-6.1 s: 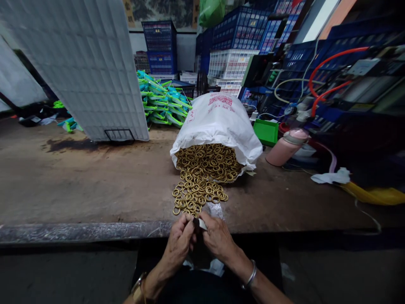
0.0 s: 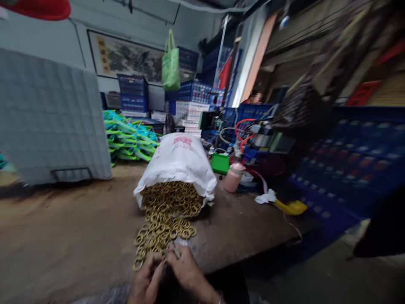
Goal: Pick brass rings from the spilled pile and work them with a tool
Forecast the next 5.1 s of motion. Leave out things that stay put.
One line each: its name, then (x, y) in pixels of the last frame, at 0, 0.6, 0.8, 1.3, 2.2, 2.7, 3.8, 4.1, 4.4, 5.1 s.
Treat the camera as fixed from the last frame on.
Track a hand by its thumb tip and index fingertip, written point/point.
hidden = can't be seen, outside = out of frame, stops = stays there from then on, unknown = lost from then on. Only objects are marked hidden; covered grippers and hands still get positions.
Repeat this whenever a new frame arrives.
small white lighter-like tool with dark tip: (177, 252) (172, 256) (172, 258) (167, 267) (166, 261) (172, 247) (166, 259) (165, 258) (166, 256) (164, 262)
small bunch of brass rings: hidden (160, 268) (159, 270) (156, 270) (151, 278) outside (150, 272) stops
left hand: (166, 264)/(166, 269) (159, 263)/(158, 278) (158, 266)/(156, 284) (154, 267)/(154, 279) (149, 279)/(150, 297) (138, 273)/(143, 270) (151, 265)/(150, 273) (151, 264)/(151, 276) (151, 280)/(153, 265) (152, 277)/(154, 285)
right hand: (165, 254)/(167, 258) (162, 255)/(165, 265) (162, 257)/(166, 267) (166, 268)/(161, 272) (173, 266)/(165, 263) (173, 247)/(171, 244) (155, 259)/(159, 276) (154, 258)/(159, 278) (154, 263)/(157, 276) (153, 263)/(157, 278)

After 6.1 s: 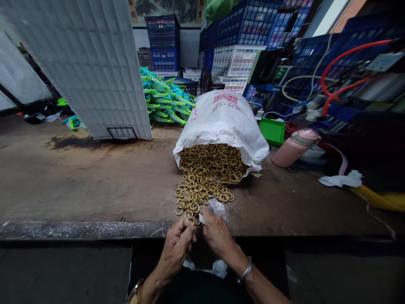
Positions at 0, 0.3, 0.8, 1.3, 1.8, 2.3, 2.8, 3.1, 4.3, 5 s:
small white lighter-like tool with dark tip: (201, 219) (207, 208) (210, 206) (209, 217) (207, 215) (208, 215) (197, 223) (197, 223) (198, 219) (207, 216)
small bunch of brass rings: (192, 226) (181, 240) (181, 234) (190, 223) (192, 222) (194, 222) hidden hidden (167, 232) (195, 230)
left hand: (195, 226)/(193, 236) (185, 216)/(189, 227) (185, 218)/(187, 222) (194, 217)/(192, 228) (195, 219)/(195, 222) (194, 218)/(194, 228) (195, 220)/(192, 225) (194, 220)/(192, 227) (171, 216)/(174, 211) (195, 227)/(197, 226)
right hand: (210, 225)/(200, 218) (210, 209)/(208, 209) (214, 207)/(210, 207) (200, 213)/(200, 218) (196, 214)/(198, 222) (200, 213)/(198, 220) (204, 229)/(195, 224) (203, 228)/(195, 224) (201, 221)/(199, 217) (196, 230)/(196, 223)

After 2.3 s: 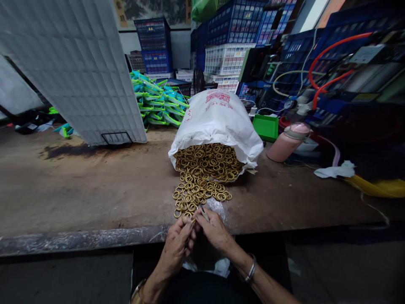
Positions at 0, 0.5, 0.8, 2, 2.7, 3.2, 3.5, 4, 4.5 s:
small white lighter-like tool with dark tip: (206, 216) (196, 225) (195, 224) (197, 220) (205, 217) (204, 218) (203, 218) (196, 229) (201, 218)
small bunch of brass rings: (192, 224) hidden hidden (165, 236) (194, 232) (191, 229) (190, 228) (192, 231) (193, 234)
left hand: (191, 220)/(192, 230) (192, 222)/(191, 227) (191, 222)/(190, 229) (168, 220)/(171, 215) (193, 230)/(196, 227) (193, 230)/(197, 234) (190, 225)/(191, 235) (191, 224)/(189, 233) (193, 232)/(191, 242)
right hand: (197, 214)/(196, 222) (203, 230)/(194, 226) (202, 229)/(194, 226) (200, 223)/(198, 218) (194, 232)/(194, 225) (192, 219)/(198, 225) (192, 220)/(196, 224) (202, 235)/(192, 231) (207, 225)/(199, 219)

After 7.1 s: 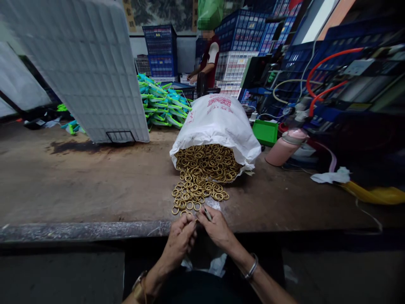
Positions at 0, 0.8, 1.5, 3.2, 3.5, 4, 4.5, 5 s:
small white lighter-like tool with dark tip: (208, 215) (198, 223) (205, 207) (207, 206) (205, 209) (199, 219) (199, 219) (202, 198)
small bunch of brass rings: (192, 222) (191, 223) (183, 241) hidden (193, 214) (191, 220) (190, 222) (183, 239)
left hand: (198, 220)/(196, 225) (194, 218)/(192, 225) (187, 218)/(189, 225) (197, 212)/(197, 222) (195, 213)/(195, 224) (192, 214)/(191, 222) (194, 219)/(192, 230) (188, 220)/(191, 227)
right hand: (197, 213)/(201, 220) (201, 226)/(195, 225) (208, 209)/(205, 208) (197, 205)/(197, 211) (195, 207)/(197, 214) (202, 221)/(196, 222) (203, 224)/(196, 221) (208, 200)/(201, 193)

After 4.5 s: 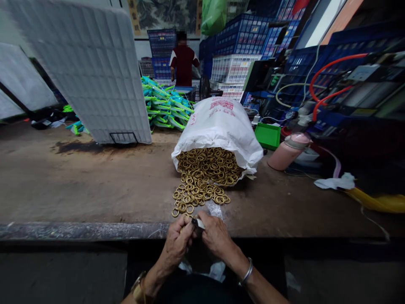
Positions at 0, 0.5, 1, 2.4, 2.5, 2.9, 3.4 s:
small white lighter-like tool with dark tip: (199, 223) (203, 201) (203, 199) (205, 215) stops
small bunch of brass rings: (190, 225) (183, 242) (180, 241) (180, 224) stops
left hand: (194, 222)/(192, 233) (188, 223)/(191, 231) (186, 223)/(187, 225) (193, 217)/(193, 218) (193, 217)/(192, 220) (191, 217)/(192, 221) (191, 219)/(191, 224)
right hand: (204, 227)/(197, 225) (209, 204)/(202, 196) (208, 201)/(201, 198) (193, 214)/(197, 221) (193, 215)/(196, 221) (195, 213)/(197, 219) (197, 213)/(194, 218)

